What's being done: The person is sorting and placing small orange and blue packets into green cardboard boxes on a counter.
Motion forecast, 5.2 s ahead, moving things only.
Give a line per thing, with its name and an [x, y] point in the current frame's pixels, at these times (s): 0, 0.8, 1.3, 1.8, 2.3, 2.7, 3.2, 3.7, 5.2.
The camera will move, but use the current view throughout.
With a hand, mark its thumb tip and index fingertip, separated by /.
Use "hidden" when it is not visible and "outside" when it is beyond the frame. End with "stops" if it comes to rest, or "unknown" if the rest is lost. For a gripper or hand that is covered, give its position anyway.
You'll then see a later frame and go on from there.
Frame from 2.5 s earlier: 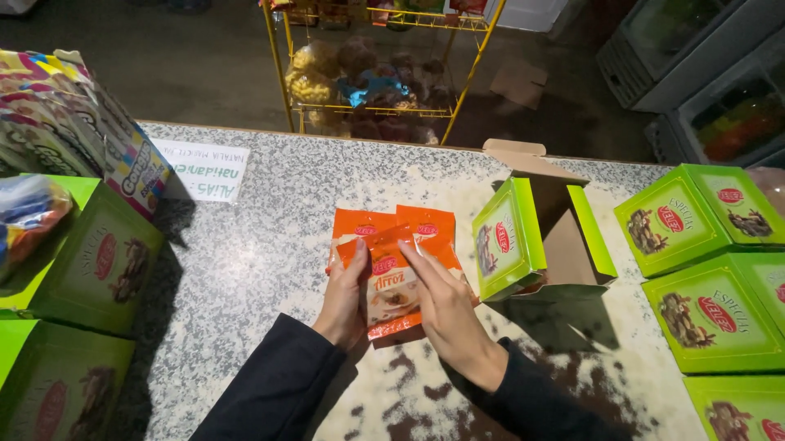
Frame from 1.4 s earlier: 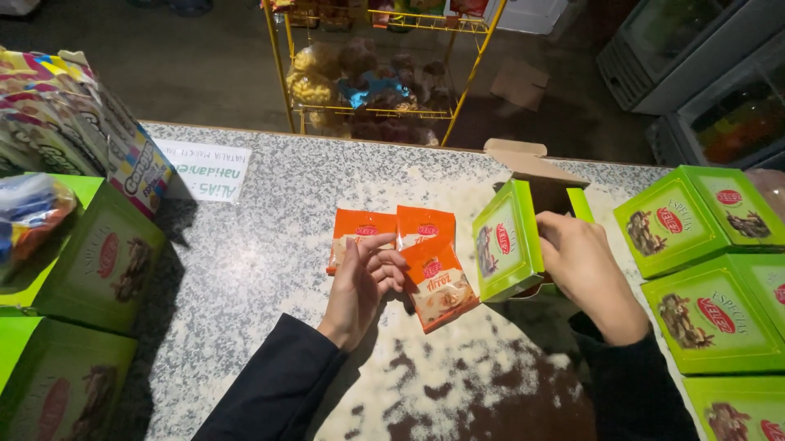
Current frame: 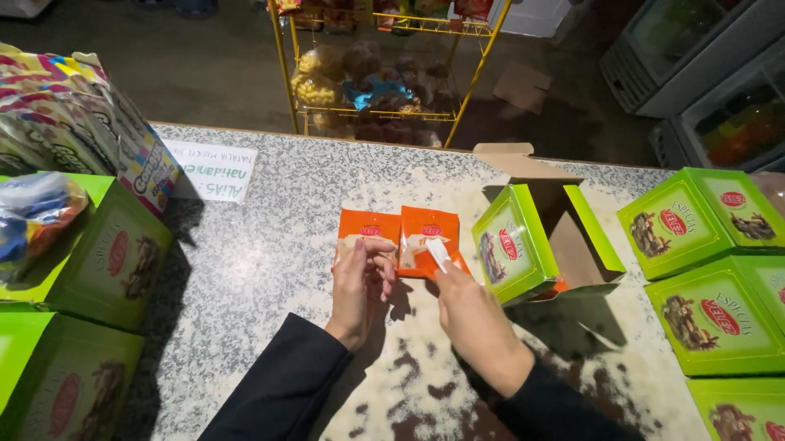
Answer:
orange Arroz snack packet: [449, 269] [398, 255] [392, 248] [367, 240] [376, 242] [372, 243] [379, 239] [387, 251] [386, 255]
white folded tissue: [438, 254] [445, 235] [374, 285] [389, 259] [370, 274] [391, 249] [391, 251] [407, 233] [411, 261]
left hand: [361, 240]/[393, 251] [381, 237]/[387, 233] [368, 241]/[415, 245] [354, 239]/[398, 233] [368, 240]/[398, 253] [364, 244]/[387, 234] [385, 252]/[400, 240] [368, 240]/[407, 236] [359, 253]/[371, 217]
right hand: [448, 293]/[429, 270] [453, 247]/[449, 227] [384, 324]/[367, 307] [400, 298]/[386, 274] [397, 312]/[360, 299] [411, 290]/[389, 263] [394, 295]/[380, 266] [396, 294]/[393, 247] [422, 285]/[407, 244]

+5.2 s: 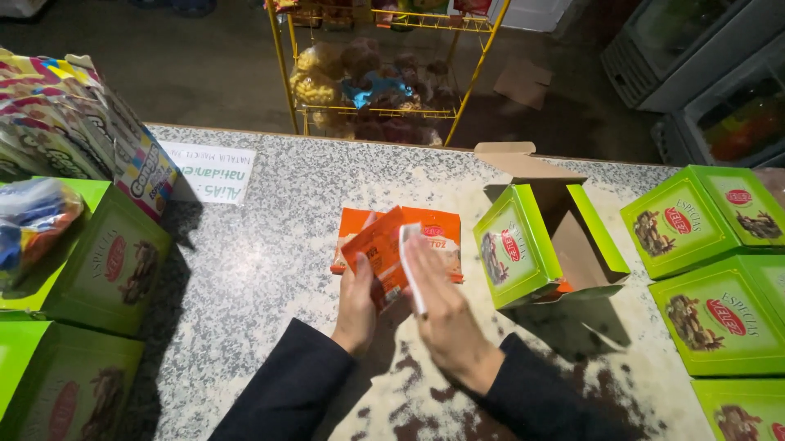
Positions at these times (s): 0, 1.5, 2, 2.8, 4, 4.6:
orange Arroz snack packet: [385, 255] [397, 248] [387, 243] [387, 245] [400, 268] [396, 309]
white folded tissue: [411, 261] [434, 275] [398, 309] [447, 258] [420, 264] [397, 304]
left hand: [359, 253]/[370, 217] [392, 253]/[412, 254] [373, 245]/[410, 248] [374, 245]/[393, 241] [380, 249]/[412, 245] [376, 247]/[419, 245]
right hand: [422, 285]/[407, 244] [437, 277]/[437, 284] [393, 304]/[384, 298] [446, 256]/[435, 241] [422, 281]/[408, 241] [386, 306]/[382, 258]

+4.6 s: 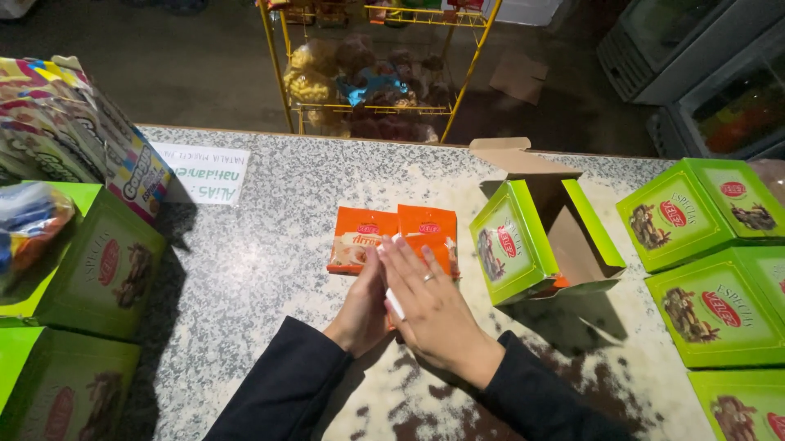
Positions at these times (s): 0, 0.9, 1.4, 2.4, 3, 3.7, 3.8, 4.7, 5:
orange Arroz snack packet: [392, 306] [393, 264] [488, 207] hidden hidden hidden hidden hidden hidden
orange Arroz snack packet: [428, 235] [428, 235] [428, 235] [428, 235] [422, 237] [400, 245] [385, 245] [363, 240] [354, 242]
white folded tissue: [394, 301] [439, 237] [553, 230] [569, 223] [415, 272] [487, 260] [471, 268] [382, 279] [404, 252]
left hand: [372, 245]/[416, 241] [369, 246]/[393, 250] [353, 251]/[384, 240] [359, 249]/[387, 243] [354, 247]/[386, 239] [432, 274]/[432, 272] [412, 262]/[413, 251] [365, 245]/[381, 237] [371, 250]/[379, 233]
right hand: [383, 303]/[378, 255] [445, 251]/[432, 224] [495, 231]/[517, 216] [575, 242]/[574, 218] [427, 284]/[404, 268] [444, 237]/[450, 236] [432, 255]/[438, 249] [400, 311]/[365, 296] [432, 292]/[390, 256]

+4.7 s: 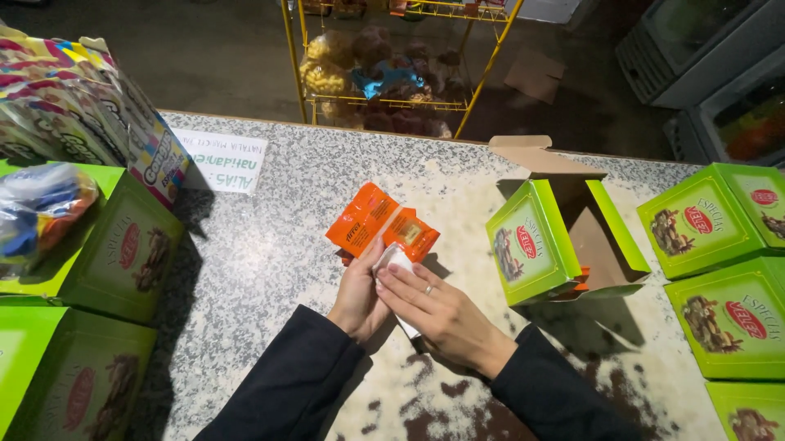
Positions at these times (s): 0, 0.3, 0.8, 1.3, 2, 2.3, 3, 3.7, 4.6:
orange Arroz snack packet: [383, 232] [374, 233] [406, 236] [396, 244] [434, 266] [406, 274] [418, 252] [410, 252] [391, 240]
white folded tissue: [397, 272] [420, 246] [396, 270] [430, 238] [402, 249] [429, 231] [433, 266] [470, 265] [413, 293]
left hand: [380, 237]/[397, 230] [386, 243]/[394, 226] [365, 232]/[426, 240] [374, 232]/[408, 229] [373, 230]/[440, 234] [372, 229]/[422, 232] [375, 265]/[424, 216] [401, 223]/[415, 257] [365, 231]/[376, 224]
right hand: [414, 305]/[380, 288] [446, 288]/[406, 249] [413, 315]/[379, 287] [433, 279]/[413, 236] [382, 311]/[381, 260] [415, 274]/[415, 228] [410, 288]/[434, 233] [422, 268]/[441, 258] [409, 294]/[406, 280]

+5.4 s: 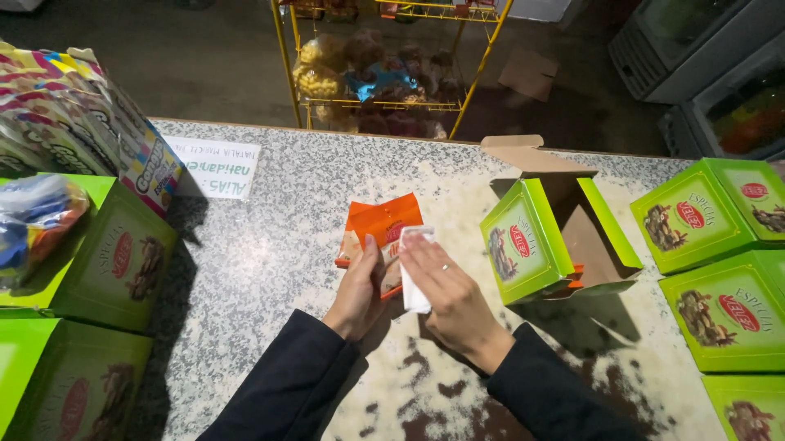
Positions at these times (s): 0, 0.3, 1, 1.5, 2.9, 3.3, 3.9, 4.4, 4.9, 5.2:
orange Arroz snack packet: [389, 243] [394, 250] [401, 251] [392, 262] [543, 196] [592, 228] [575, 266] stops
orange Arroz snack packet: [348, 241] [348, 241] [348, 241] [348, 241] [348, 241] [348, 241] [377, 237] [380, 241] [384, 243] [394, 233]
white folded tissue: [415, 268] [415, 265] [401, 261] [412, 248] [615, 233] [637, 219] [587, 232] [458, 265] [438, 250] [444, 241]
left hand: [370, 231]/[381, 267] [387, 238]/[404, 226] [383, 237]/[405, 245] [386, 234]/[401, 230] [366, 239]/[394, 225] [366, 239]/[394, 227] [402, 255]/[393, 237] [389, 270]/[376, 236] [405, 274]/[384, 268] [401, 259]/[390, 269]
right hand: [430, 277]/[395, 254] [435, 296]/[400, 249] [407, 305]/[388, 246] [418, 276]/[407, 228] [565, 214]/[607, 192] [600, 231]/[604, 212] [592, 242]/[571, 221] [443, 276]/[448, 249] [447, 257]/[451, 258] [461, 252]/[450, 234]

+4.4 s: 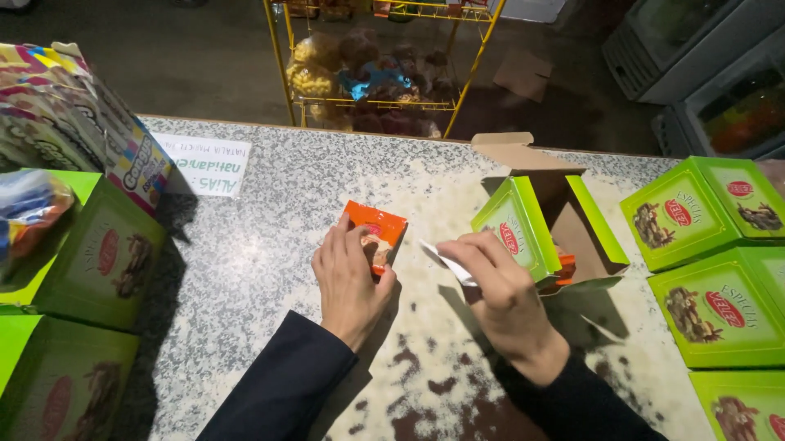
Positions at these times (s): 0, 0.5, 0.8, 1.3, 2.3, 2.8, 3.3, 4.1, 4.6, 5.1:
orange Arroz snack packet: [370, 236] [377, 239] [385, 228] [415, 222] [360, 231] [367, 231] [374, 237] [382, 244] [403, 254] [395, 257]
white folded tissue: [450, 262] [431, 247] [437, 239] [437, 272] [419, 228] [388, 260] [414, 219] [407, 224] [386, 228] [426, 233]
left hand: [382, 267]/[369, 234] [398, 271]/[378, 265] [394, 257]/[383, 266] [384, 237]/[385, 244] [377, 238]/[366, 229] [370, 245]/[374, 245] [367, 249]/[375, 244] [368, 250]/[384, 248] [361, 228]/[417, 235] [380, 234]/[398, 235]
right hand: [435, 272]/[441, 246] [440, 255]/[443, 255] [454, 250]/[443, 232] [439, 250]/[429, 236] [437, 262]/[421, 240] [391, 302]/[368, 281] [440, 259]/[416, 231] [373, 311]/[389, 238] [355, 317]/[366, 247] [398, 270]/[411, 218]

